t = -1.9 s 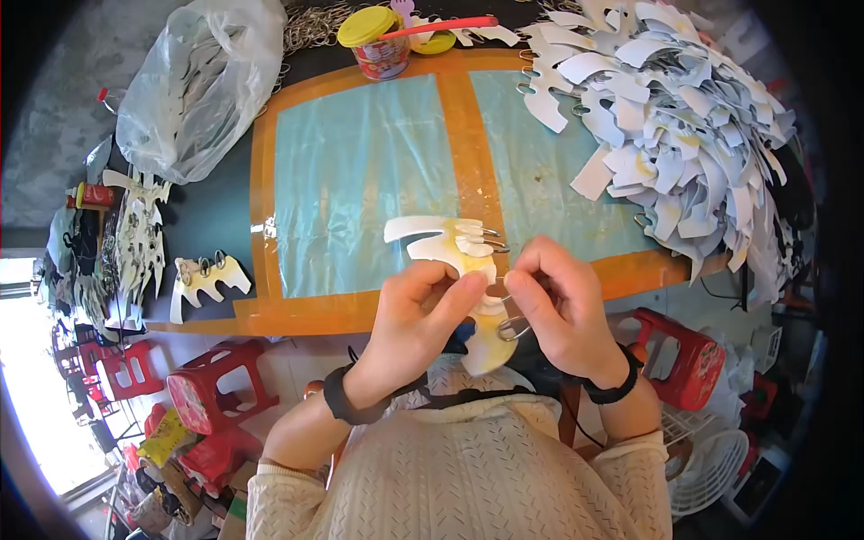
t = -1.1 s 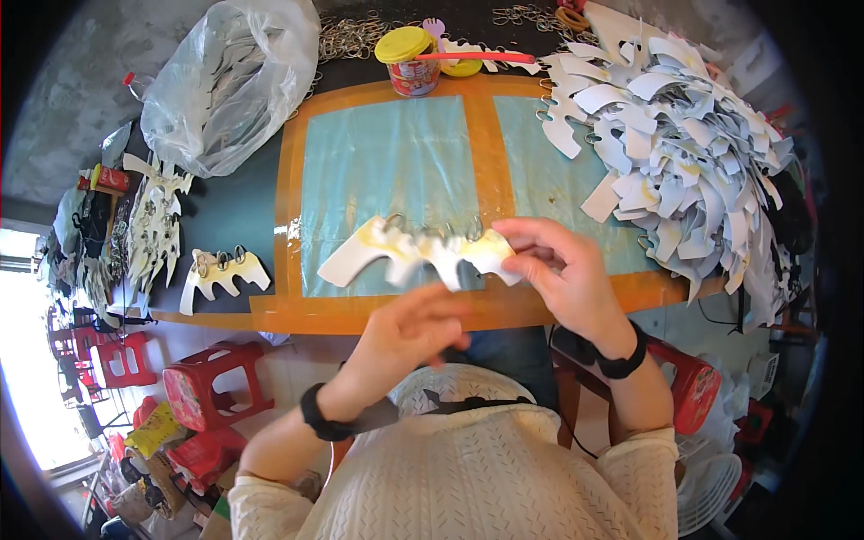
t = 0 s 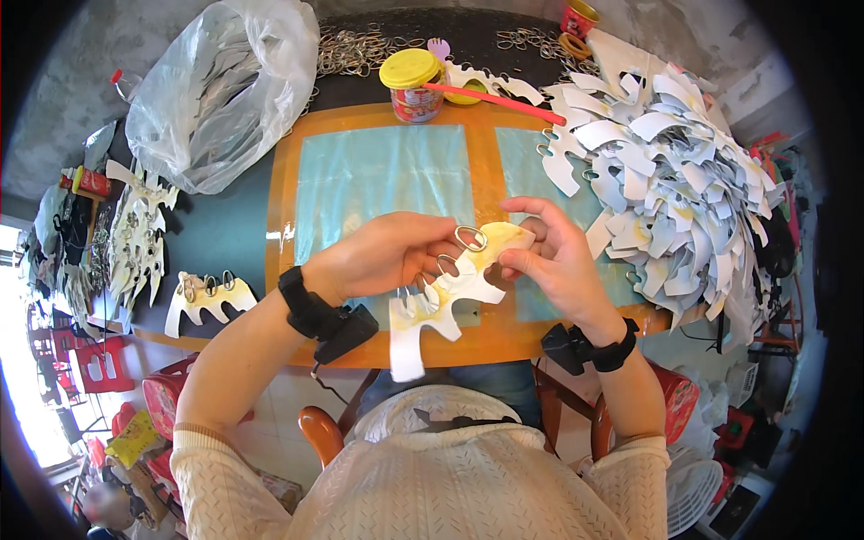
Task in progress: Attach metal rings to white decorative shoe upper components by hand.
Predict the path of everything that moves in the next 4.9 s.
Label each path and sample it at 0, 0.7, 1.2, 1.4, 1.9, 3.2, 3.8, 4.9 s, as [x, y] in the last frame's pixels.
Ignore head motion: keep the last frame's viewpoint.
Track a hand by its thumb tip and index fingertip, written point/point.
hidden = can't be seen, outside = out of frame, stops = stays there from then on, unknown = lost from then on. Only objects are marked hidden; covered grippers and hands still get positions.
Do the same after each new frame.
white shoe upper piece with metal rings: [448, 289] [449, 298] [454, 294] [453, 293] [458, 280] [470, 278] [464, 276] [470, 289]
left hand: [447, 227]/[474, 241] [476, 247]/[487, 251] [479, 260]/[501, 249] [477, 247]/[488, 239] [479, 232]/[478, 206] [477, 230]/[463, 179] [470, 256]/[487, 183] [477, 263]/[472, 216]
right hand: [505, 256]/[503, 207] [497, 248]/[493, 194] [498, 250]/[491, 191] [502, 249]/[496, 192] [510, 236]/[506, 192] [510, 224]/[490, 194] [498, 244]/[520, 186] [503, 264]/[533, 194]

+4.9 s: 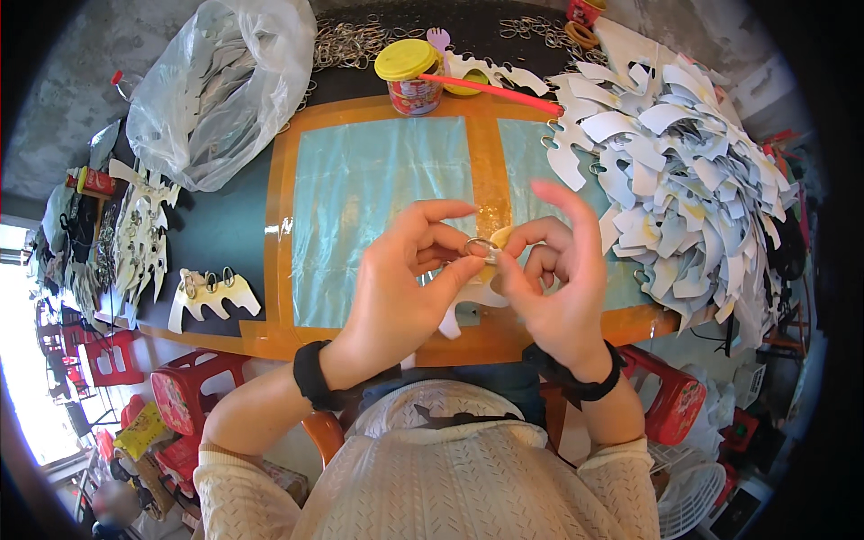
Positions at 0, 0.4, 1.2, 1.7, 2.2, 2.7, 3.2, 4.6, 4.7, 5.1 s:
white shoe upper piece with metal rings: [466, 289] [464, 296] [460, 294] [467, 294] [469, 301] [465, 303] [471, 300] [467, 315] [469, 316] [470, 302]
left hand: [474, 262]/[470, 212] [484, 264]/[472, 235] [480, 281]/[506, 205] [501, 276]/[501, 206] [496, 261]/[511, 240] [482, 256]/[483, 269] [485, 255]/[485, 256] [491, 274]/[486, 273] [492, 273]/[487, 280] [484, 273]/[483, 274]
right hand: [502, 263]/[533, 189] [504, 266]/[550, 207] [530, 260]/[565, 198] [522, 269]/[542, 181] [525, 251]/[537, 177] [543, 243]/[553, 190] [517, 273]/[519, 218] [518, 285]/[513, 253] [518, 287]/[521, 257] [507, 285]/[518, 266]

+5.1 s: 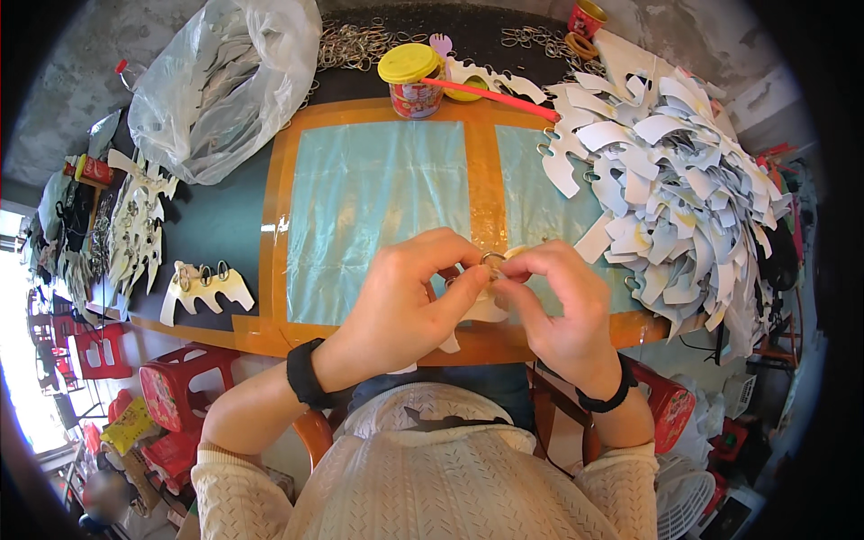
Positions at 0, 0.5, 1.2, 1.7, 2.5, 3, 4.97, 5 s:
white shoe upper piece with metal rings: [463, 302] [476, 328] [468, 349] [472, 330] [464, 308] [495, 290] [498, 307] [492, 307]
left hand: [477, 274]/[476, 276] [494, 285]/[496, 280] [499, 298]/[493, 310] [486, 285]/[489, 282] [475, 272]/[460, 218] [473, 288]/[451, 206] [498, 294]/[495, 259] [491, 284]/[492, 260]
right hand: [499, 287]/[511, 268] [511, 296]/[521, 292] [504, 326]/[505, 322] [520, 334]/[499, 303] [553, 332]/[562, 263] [541, 257]/[544, 205] [502, 232]/[487, 208] [507, 234]/[488, 206]

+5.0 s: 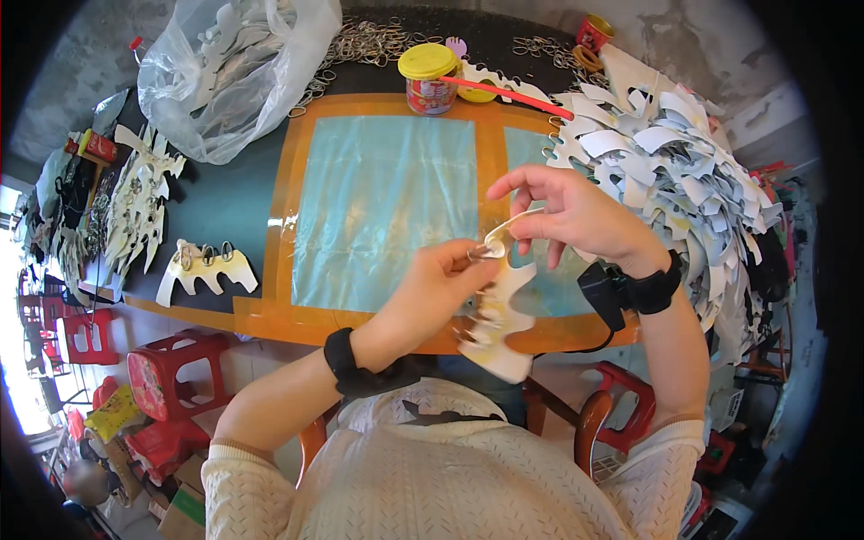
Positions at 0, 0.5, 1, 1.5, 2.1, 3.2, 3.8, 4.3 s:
white shoe upper piece with metal rings: [498, 297] [471, 296] [462, 296] [478, 288] [462, 296] [468, 310] [464, 319] [463, 324]
left hand: [498, 274]/[498, 253] [487, 272]/[495, 258] [481, 279]/[475, 269] [478, 285]/[478, 263] [488, 256]/[489, 253] [491, 261]/[489, 257] [492, 285]/[491, 285] [492, 277]/[495, 268]
right hand: [516, 227]/[497, 201] [526, 245]/[496, 198] [550, 255]/[540, 198] [509, 271]/[481, 229] [516, 272]/[511, 216] [516, 291]/[537, 209] [507, 309]/[516, 247] [527, 340]/[515, 271]

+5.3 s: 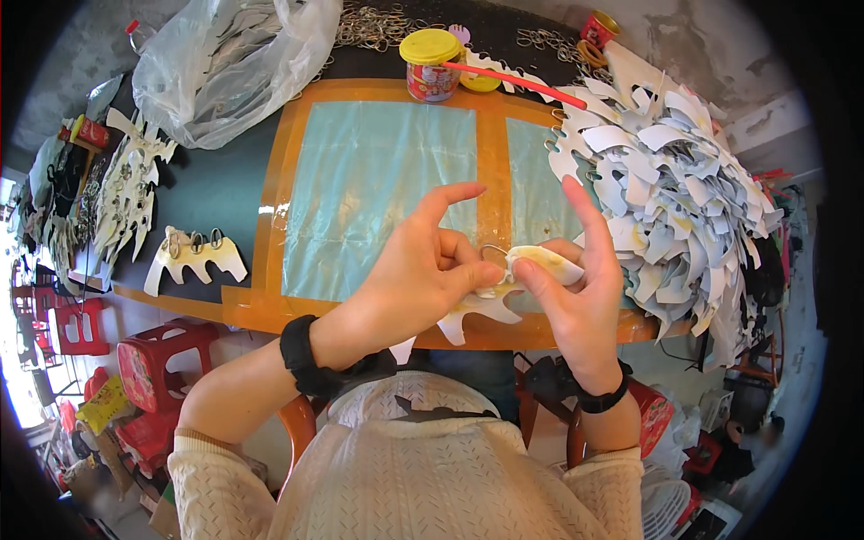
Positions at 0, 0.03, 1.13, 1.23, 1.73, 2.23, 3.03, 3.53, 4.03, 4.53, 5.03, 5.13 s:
white shoe upper piece with metal rings: [475, 300] [475, 300] [499, 286] [495, 281] [489, 252] [492, 243] [471, 256] [469, 251] stops
left hand: [491, 270]/[476, 198] [491, 273]/[477, 197] [471, 263]/[448, 170] [469, 263]/[446, 171] [466, 237]/[453, 190] [464, 232]/[460, 205] [408, 235]/[418, 225] [415, 242]/[412, 238] [416, 238]/[413, 234] [407, 240]/[405, 232] stops
right hand: [522, 267]/[568, 185] [522, 268]/[567, 186] [512, 257]/[516, 197] [509, 256]/[517, 192] [508, 235]/[513, 174] [526, 222]/[541, 164] [467, 215]/[457, 167] [432, 257]/[434, 233] [435, 252]/[430, 226] [445, 244]/[439, 230] [470, 234]/[459, 228] [481, 234]/[467, 223]

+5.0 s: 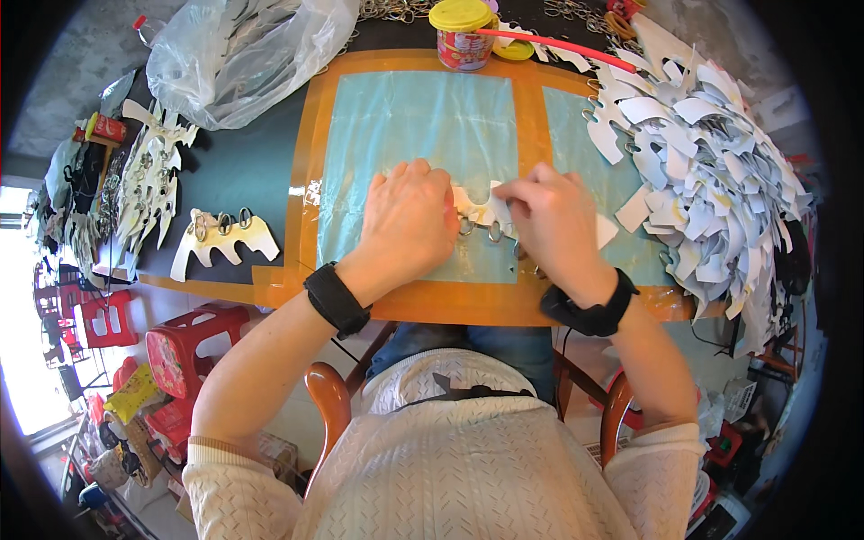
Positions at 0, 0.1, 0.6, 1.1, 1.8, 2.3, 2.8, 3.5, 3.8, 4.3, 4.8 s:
left hand: [442, 212]/[440, 207] [440, 213]/[439, 208] [442, 215]/[441, 210] [446, 213]/[441, 207] [452, 211]/[461, 202] [425, 267]/[457, 232] [437, 260]/[467, 225] [417, 261]/[460, 235] [428, 263]/[456, 238] [421, 261]/[460, 236] [423, 276]/[441, 257]
right hand: [510, 207]/[499, 201] [522, 207]/[508, 195] [479, 210]/[473, 182] [486, 217]/[479, 213] [495, 216]/[482, 215] [504, 233]/[486, 218] [502, 231]/[484, 215] [507, 217]/[486, 213] [510, 244]/[486, 224] [507, 249]/[504, 239] [501, 239]/[498, 237]

